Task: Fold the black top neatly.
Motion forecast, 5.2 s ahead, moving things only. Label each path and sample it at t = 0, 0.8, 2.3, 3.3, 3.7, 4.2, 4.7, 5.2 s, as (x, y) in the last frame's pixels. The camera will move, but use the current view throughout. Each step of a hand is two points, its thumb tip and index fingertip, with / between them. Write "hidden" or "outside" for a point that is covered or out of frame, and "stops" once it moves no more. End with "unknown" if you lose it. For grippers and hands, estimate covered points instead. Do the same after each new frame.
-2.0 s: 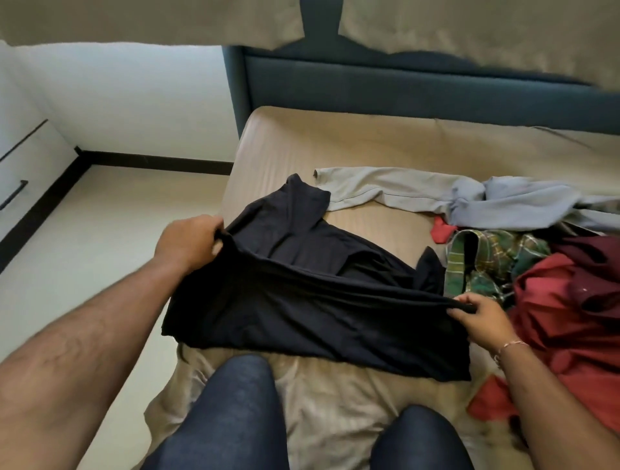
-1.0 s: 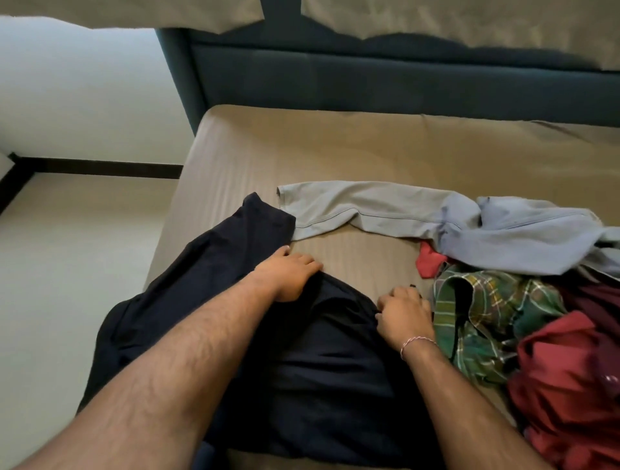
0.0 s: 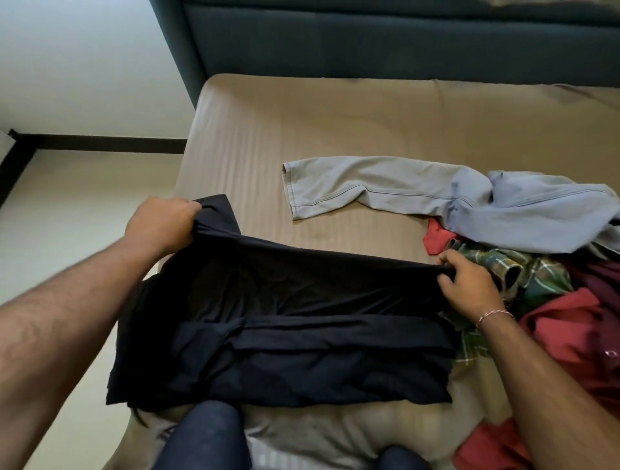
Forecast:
black zip-neck top: (281, 320) (256, 365) (226, 335) (292, 362) (270, 354) (219, 293) (256, 340) (238, 279)
left hand: (182, 224)/(185, 222) (187, 409)/(169, 405) (232, 341)/(220, 321) (248, 334)/(250, 320) (207, 342)/(209, 325) (209, 313)/(240, 309) (200, 323)/(217, 323) (203, 285)/(192, 264)
right hand: (442, 280)/(439, 270) (424, 401)/(421, 363) (322, 359)/(343, 343) (355, 326)/(367, 333) (313, 342)/(339, 329) (230, 373)/(216, 325) (294, 363)/(322, 339) (261, 295)/(267, 273)

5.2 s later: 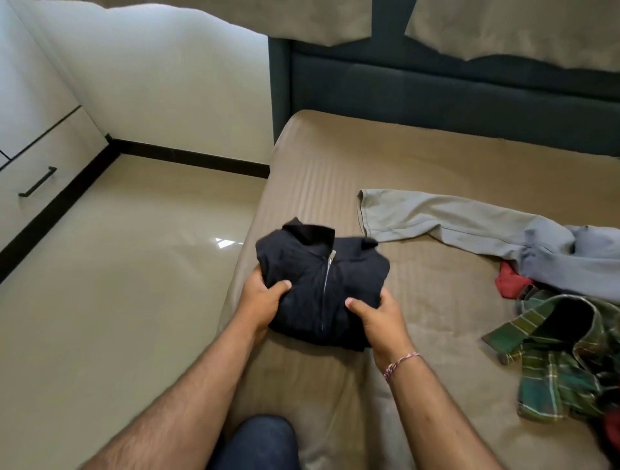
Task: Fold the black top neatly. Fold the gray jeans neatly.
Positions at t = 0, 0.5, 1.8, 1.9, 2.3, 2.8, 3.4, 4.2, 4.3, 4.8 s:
black zip-neck top: (322, 286) (317, 225) (328, 252) stops
gray jeans: (518, 242) (518, 242) (525, 302) (517, 313) (442, 352) (380, 413) (355, 428) (327, 393) (329, 358) (396, 113)
left hand: (289, 285)/(282, 263) (320, 269)/(317, 235) (514, 356)/(526, 323) (495, 367)/(530, 353) outside outside/(338, 434) outside/(271, 436) (202, 430)/(168, 436) (153, 362)/(144, 364) unknown
right hand: (346, 303)/(354, 283) (326, 282)/(330, 246) unknown

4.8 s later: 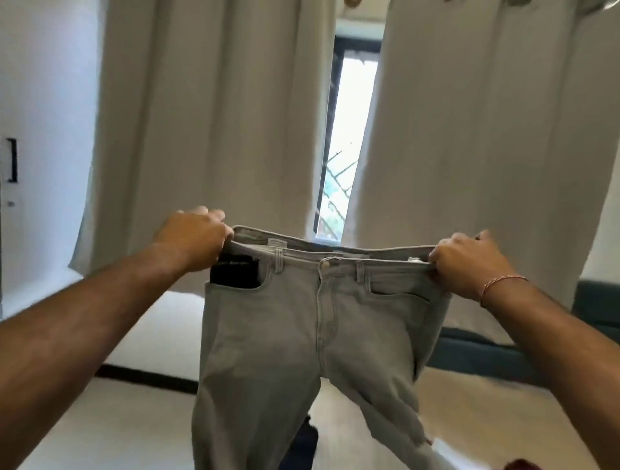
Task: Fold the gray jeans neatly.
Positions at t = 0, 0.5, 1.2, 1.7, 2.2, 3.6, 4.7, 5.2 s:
gray jeans: (320, 344) (344, 265) (372, 278) (366, 296) (354, 345) (342, 334) (363, 327) (335, 274)
left hand: (219, 250)/(226, 247) (250, 127)/(254, 107) (233, 113)/(240, 79) (341, 181)/(338, 176) (236, 250)/(260, 249) (243, 216)/(247, 213) (334, 240)/(333, 239) (333, 105)/(333, 118)
right hand: (433, 266)/(436, 269) (468, 185)/(486, 170) (612, 176)/outside (407, 209)/(415, 216) (486, 271)/(486, 267) (470, 231)/(477, 223) (419, 216)/(420, 177) (438, 181)/(430, 182)

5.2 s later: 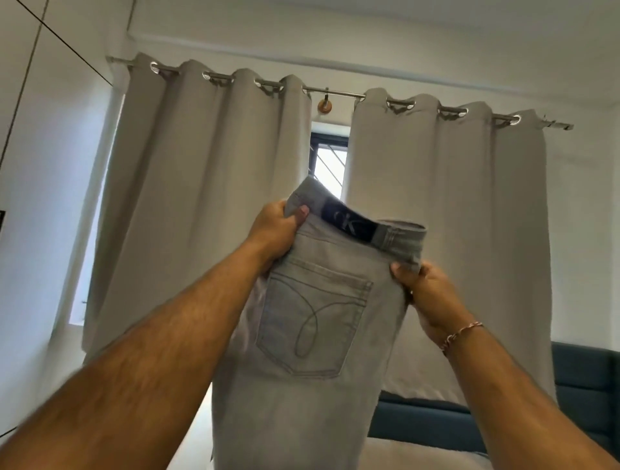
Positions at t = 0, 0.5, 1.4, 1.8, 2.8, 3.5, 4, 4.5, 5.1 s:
gray jeans: (310, 344) (321, 376) (367, 267) outside outside outside outside outside outside
left hand: (306, 206)/(307, 214) (325, 252)/(319, 258) (348, 228)/(343, 224) outside outside outside outside outside (352, 459)/(345, 439)
right hand: (390, 264)/(384, 264) (392, 301)/(397, 303) (397, 241)/(401, 239) outside outside outside outside outside (384, 460)/(394, 451)

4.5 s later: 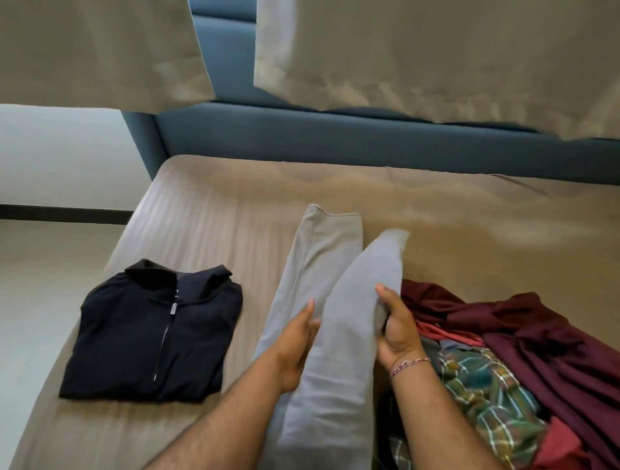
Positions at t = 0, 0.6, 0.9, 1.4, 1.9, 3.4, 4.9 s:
gray jeans: (334, 354) (332, 304) (325, 334) (318, 365) (278, 458) outside outside
left hand: (315, 301)/(352, 325) (325, 212)/(318, 183) (324, 290)/(320, 265) (316, 292)/(312, 263) outside/(248, 467) outside outside
right hand: (370, 287)/(356, 285) (378, 212)/(397, 196) (331, 282)/(338, 257) (317, 296)/(327, 272) outside outside outside

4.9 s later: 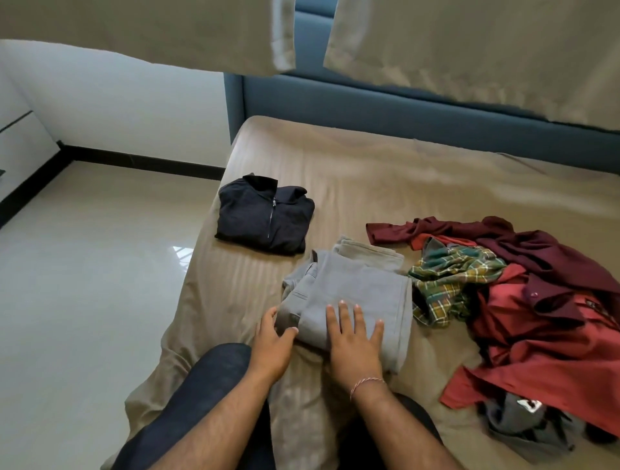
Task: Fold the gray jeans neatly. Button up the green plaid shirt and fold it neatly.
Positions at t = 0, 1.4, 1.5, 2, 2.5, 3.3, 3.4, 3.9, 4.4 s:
gray jeans: (351, 302) (360, 222) (364, 193) (311, 130) (296, 159) stops
green plaid shirt: (450, 276) (450, 276) (450, 276) (450, 276) (450, 276) (450, 276) (450, 276) (455, 270) (505, 292)
left hand: (295, 329)/(281, 309) (343, 213)/(338, 210) (342, 180)/(342, 179) (301, 152)/(294, 150) (291, 184)/(285, 185) (361, 302)/(365, 289) (361, 305)/(365, 292) (399, 325)/(408, 311) outside
right hand: (332, 351)/(332, 305) (381, 246)/(389, 240) (385, 216)/(395, 209) (343, 134)/(351, 121) (295, 197)/(305, 169) (359, 314)/(355, 298) (370, 316)/(370, 302) (443, 299)/(443, 285) outside

